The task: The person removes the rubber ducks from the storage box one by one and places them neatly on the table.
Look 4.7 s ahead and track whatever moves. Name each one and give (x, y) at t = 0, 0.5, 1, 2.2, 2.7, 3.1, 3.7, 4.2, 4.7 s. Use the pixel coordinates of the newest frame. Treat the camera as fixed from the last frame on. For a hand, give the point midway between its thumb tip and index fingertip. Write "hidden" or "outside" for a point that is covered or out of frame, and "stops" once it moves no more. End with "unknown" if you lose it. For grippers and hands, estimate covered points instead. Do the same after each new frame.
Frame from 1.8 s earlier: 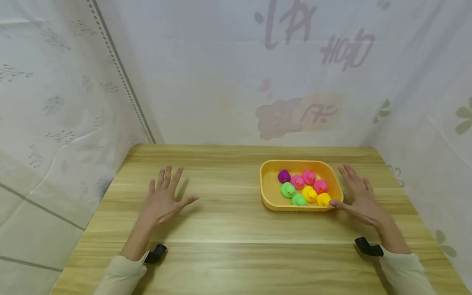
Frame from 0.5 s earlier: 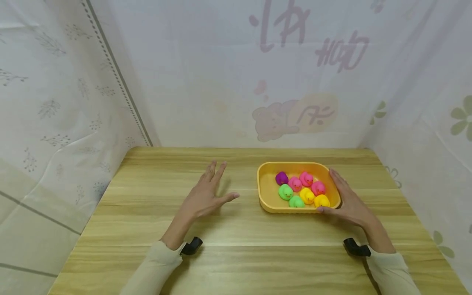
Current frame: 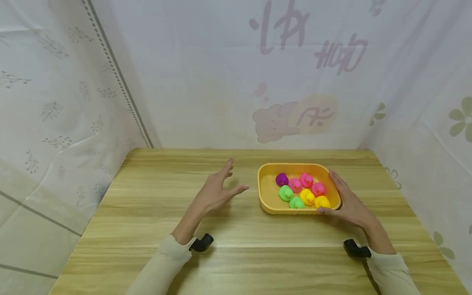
left hand: (235, 171) (248, 170) (264, 171) (287, 189) (287, 193) (286, 195) (285, 195) (287, 194) (285, 189)

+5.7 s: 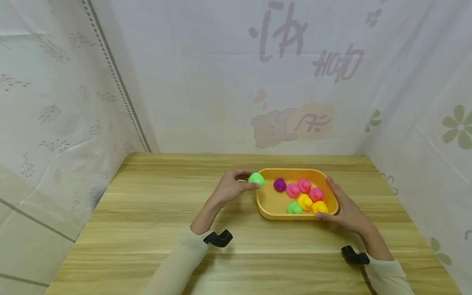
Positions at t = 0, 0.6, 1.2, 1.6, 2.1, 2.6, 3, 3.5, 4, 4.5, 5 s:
green rubber duck: (257, 180) (238, 180) (229, 185) stops
left hand: (254, 181) (233, 179) (223, 184) (223, 185) (221, 179) (230, 171) (243, 170) (259, 172) (276, 177) (283, 180) (282, 183)

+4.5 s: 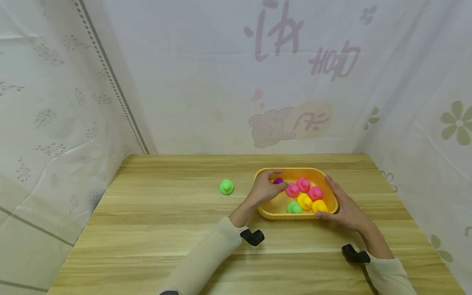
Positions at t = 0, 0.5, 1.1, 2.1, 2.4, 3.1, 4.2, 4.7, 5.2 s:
purple rubber duck: (278, 183) (278, 183) (279, 184) (280, 184) (283, 187) (278, 185) (258, 182) (245, 179) (230, 180)
left hand: (282, 180) (281, 182) (278, 184) (278, 184) (283, 189) (278, 186) (256, 181) (243, 179) (228, 178)

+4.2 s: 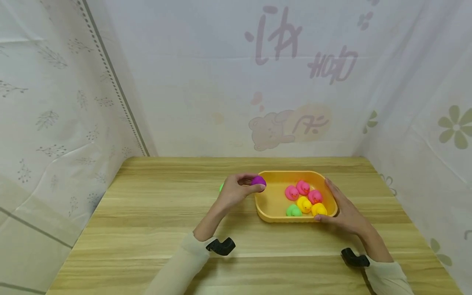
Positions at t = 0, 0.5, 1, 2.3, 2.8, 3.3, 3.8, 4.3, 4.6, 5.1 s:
purple rubber duck: (258, 184) (245, 180) (231, 181) (211, 189) stops
left hand: (256, 183) (243, 181) (228, 179) (207, 187) (206, 187) (201, 181) (215, 172) (243, 174) (254, 176) (270, 180)

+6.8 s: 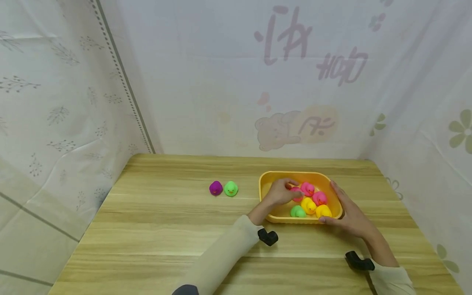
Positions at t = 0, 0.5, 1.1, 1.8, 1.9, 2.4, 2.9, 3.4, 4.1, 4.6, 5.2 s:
pink rubber duck: (296, 194) (296, 195) (295, 192) (295, 191) (293, 191) (286, 190) (272, 186) (254, 181) (232, 178) (218, 179) (206, 181)
left hand: (296, 191) (295, 193) (293, 191) (293, 192) (293, 192) (284, 189) (269, 185) (251, 179) (227, 176) (213, 176) (199, 177)

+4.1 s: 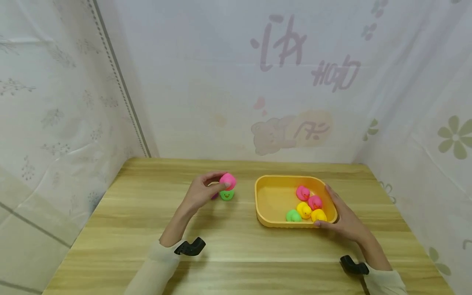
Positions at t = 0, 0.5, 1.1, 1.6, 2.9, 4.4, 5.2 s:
pink rubber duck: (228, 182) (215, 182) (202, 184) (197, 189) stops
left hand: (223, 180) (209, 180) (195, 181) (189, 185) (185, 181) (226, 176) (259, 182)

